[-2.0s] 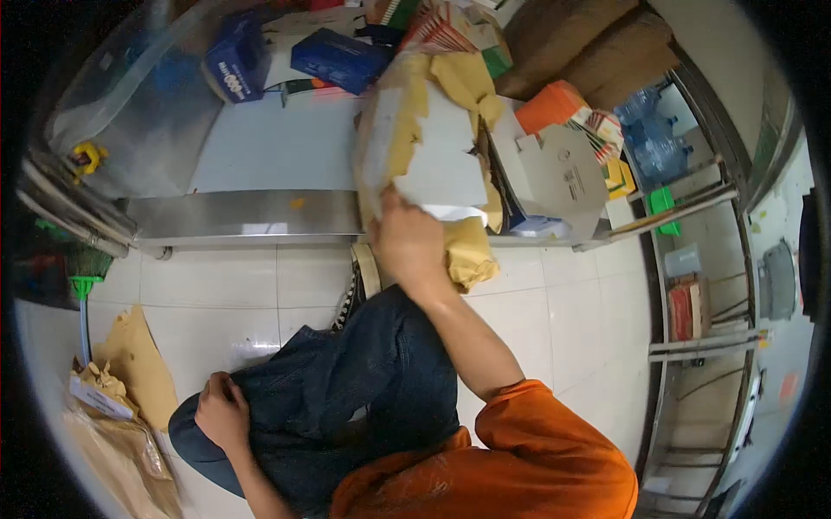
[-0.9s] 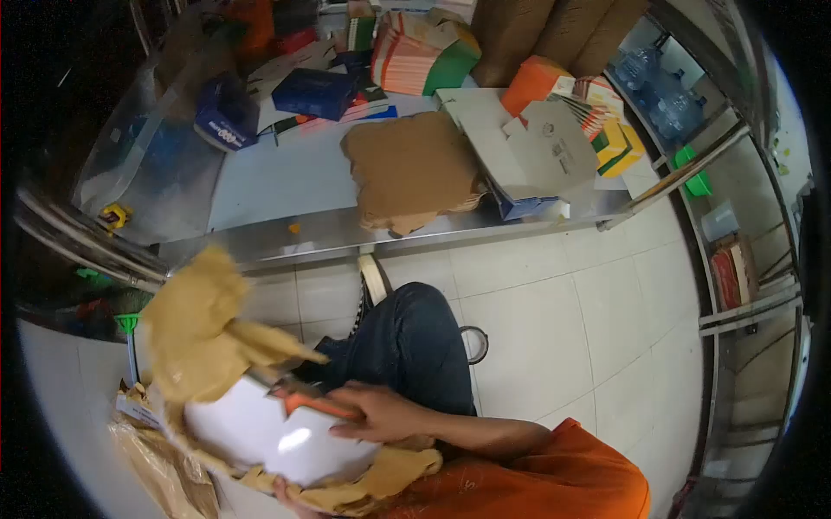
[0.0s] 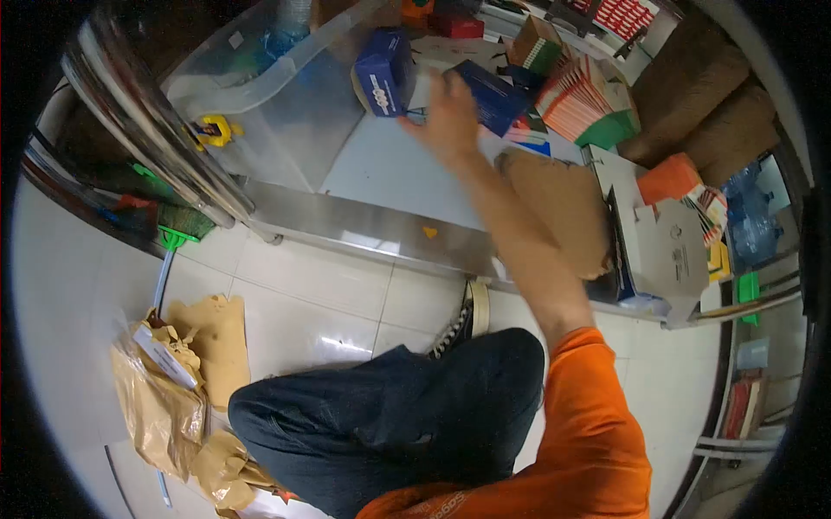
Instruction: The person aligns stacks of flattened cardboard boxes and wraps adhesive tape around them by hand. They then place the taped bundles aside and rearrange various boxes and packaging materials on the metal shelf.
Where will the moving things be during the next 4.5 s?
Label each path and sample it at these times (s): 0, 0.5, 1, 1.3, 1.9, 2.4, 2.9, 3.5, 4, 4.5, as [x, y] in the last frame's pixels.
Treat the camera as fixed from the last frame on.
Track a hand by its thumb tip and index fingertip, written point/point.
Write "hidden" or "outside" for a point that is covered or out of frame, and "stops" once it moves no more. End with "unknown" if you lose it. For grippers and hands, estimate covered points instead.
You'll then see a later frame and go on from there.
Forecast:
assembled blue and orange box: [384, 73] [443, 144] [506, 236] [611, 24] hidden hidden hidden hidden hidden hidden
assembled dark blue box: [493, 96] [493, 96] [493, 96] [493, 96] [480, 92] outside hidden hidden hidden hidden
flattened blue carton with white inside: [448, 58] [448, 58] [448, 58] [448, 58] [448, 58] [448, 58] [448, 58] [446, 64] [449, 77] [495, 65]

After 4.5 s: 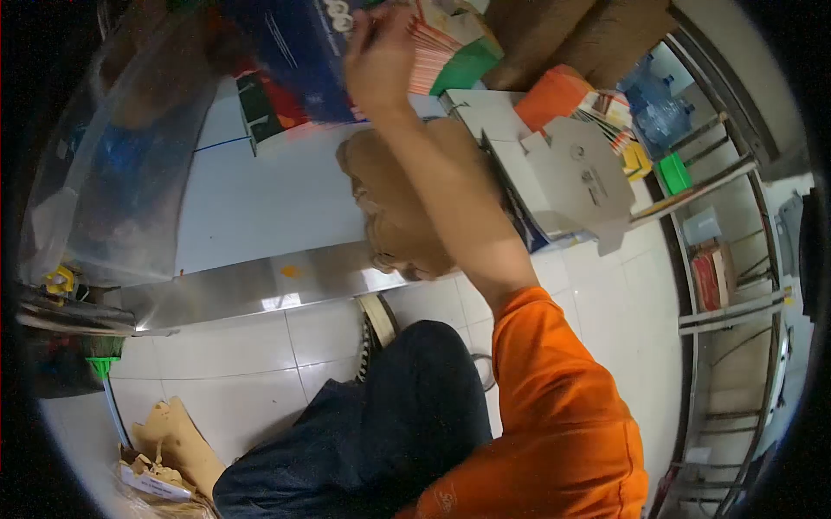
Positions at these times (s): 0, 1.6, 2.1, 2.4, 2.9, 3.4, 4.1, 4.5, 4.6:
flattened blue carton with white inside: [305, 52] hidden [536, 158] stops
stack of flattened red and green cartons: [275, 104] [275, 104] [275, 104] [321, 85] [299, 95] [287, 91] [289, 91] [293, 115] [301, 125]

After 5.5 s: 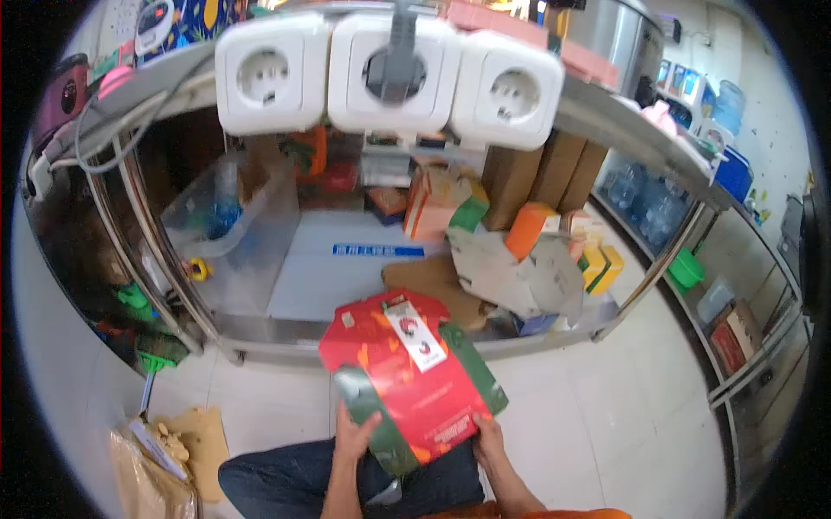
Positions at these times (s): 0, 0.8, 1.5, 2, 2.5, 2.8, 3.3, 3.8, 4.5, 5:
stack of flattened red and green cartons: [409, 376] [716, 72] hidden hidden hidden hidden hidden hidden hidden hidden
clear plastic bin with yellow latch: [234, 234] [234, 234] [234, 234] [244, 232] [296, 249] [287, 249] [274, 257] [206, 290] stops
white plastic bag: hidden hidden hidden hidden hidden hidden hidden [152, 280] [162, 241] [160, 306]
left hand: [381, 416]/[362, 391] [716, 391]/[642, 201] [291, 428]/[286, 418] [280, 418]/[275, 411] [248, 336]/[231, 312] [247, 243]/[246, 248] [223, 259]/[224, 261] [250, 392]/[250, 385] [237, 382]/[236, 378] [162, 369]/[177, 358]
right hand: [477, 417]/[469, 410] [777, 209]/[765, 170] [270, 336]/[265, 305] [244, 258]/[261, 246] [341, 269]/[349, 259] [323, 263]/[327, 252] [305, 274]/[308, 258] [172, 318]/[167, 306] [165, 233]/[168, 236] [152, 309]/[160, 312]

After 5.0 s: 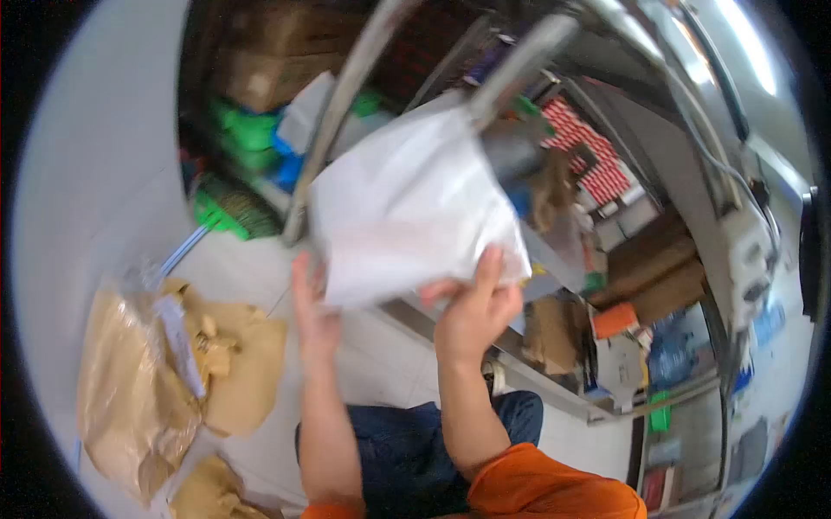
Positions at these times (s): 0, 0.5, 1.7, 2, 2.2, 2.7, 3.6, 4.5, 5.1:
stack of flattened blue and orange cartons: [621, 366] [621, 366] [621, 366] [621, 366] [621, 366] [621, 366] [621, 366] [585, 377] [549, 387]
white plastic bag: [413, 208] [559, 158] hidden hidden hidden hidden hidden [508, 211] [508, 211]
large white plastic bag: [306, 110] [306, 110] [319, 114] [328, 111] [327, 109] [387, 131] [583, 239] [541, 212] [541, 212]
left hand: [299, 268]/[316, 258] [433, 321]/[427, 305] [403, 342]/[400, 339] [405, 341]/[396, 331] [407, 341]/[398, 328] [399, 334]/[388, 317] [307, 290]/[313, 270] unknown
right hand: [499, 242]/[475, 241] [617, 229]/[608, 221] [328, 157]/[339, 149] [329, 140]/[339, 145] [329, 134]/[336, 138] [355, 122]/[366, 114] [646, 275]/[658, 265] unknown

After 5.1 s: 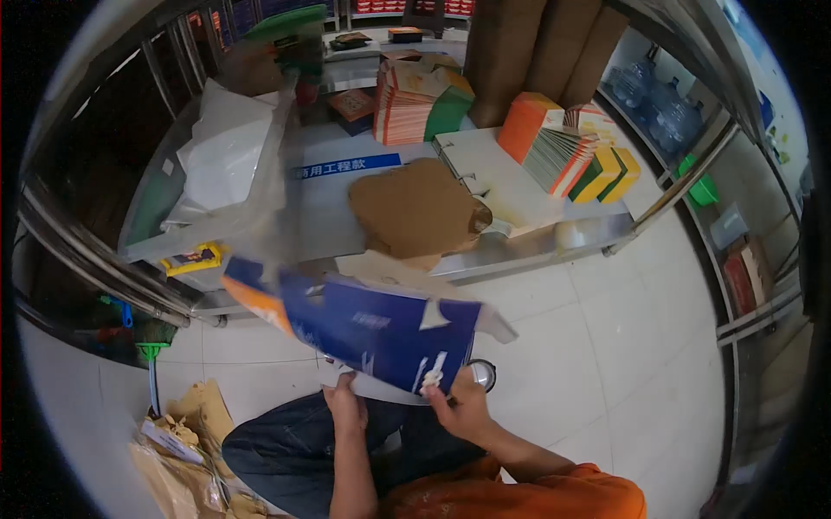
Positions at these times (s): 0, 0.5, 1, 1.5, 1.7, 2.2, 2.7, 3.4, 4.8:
stack of flattened blue and orange cartons: [370, 322] [407, 272] [427, 104] [254, 94] [250, 134] [250, 134] [250, 134] [250, 134] [340, 108]
roll of adhesive tape: [480, 376] [480, 376] [480, 376] [480, 376] [480, 376] [480, 376] [480, 376] [519, 401] hidden
left hand: [350, 373]/[337, 361] [376, 364]/[356, 338] [346, 409]/[344, 399] [339, 422]/[340, 413] [339, 420]/[342, 413] [297, 465]/[299, 461] [342, 484]/[344, 479] [329, 492]/[327, 490] [360, 228]/[356, 227]
right hand: [426, 396]/[435, 392] [481, 357]/[474, 343] [477, 199]/[458, 196] [332, 95]/[336, 101] [321, 146]/[329, 157] [671, 450]/[620, 481] unknown

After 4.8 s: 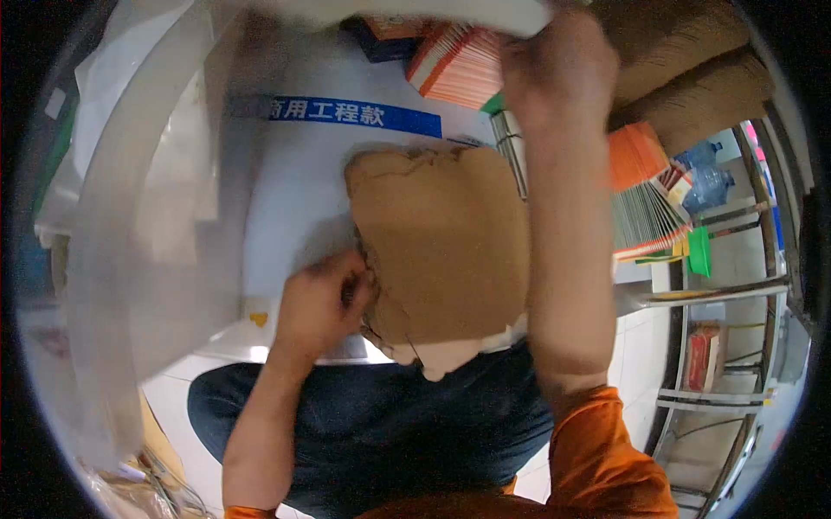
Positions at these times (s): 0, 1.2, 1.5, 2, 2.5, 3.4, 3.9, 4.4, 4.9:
stack of nested orange and green boxes: [461, 67] [461, 67] [461, 67] [461, 67] [461, 67] [461, 67] [497, 41] [583, 70] [451, 83]
left hand: [367, 280]/[359, 273] [364, 257]/[357, 261] [362, 260]/[354, 264] [364, 256]/[356, 259] [361, 254]/[353, 256] [356, 248]/[349, 248] [353, 244]/[351, 248] [524, 25]/[496, 1] [404, 73]/[387, 45]
right hand: outside outside outside outside outside outside [483, 45]/[500, 10] [518, 37]/[516, 19] [445, 43]/[465, 18]

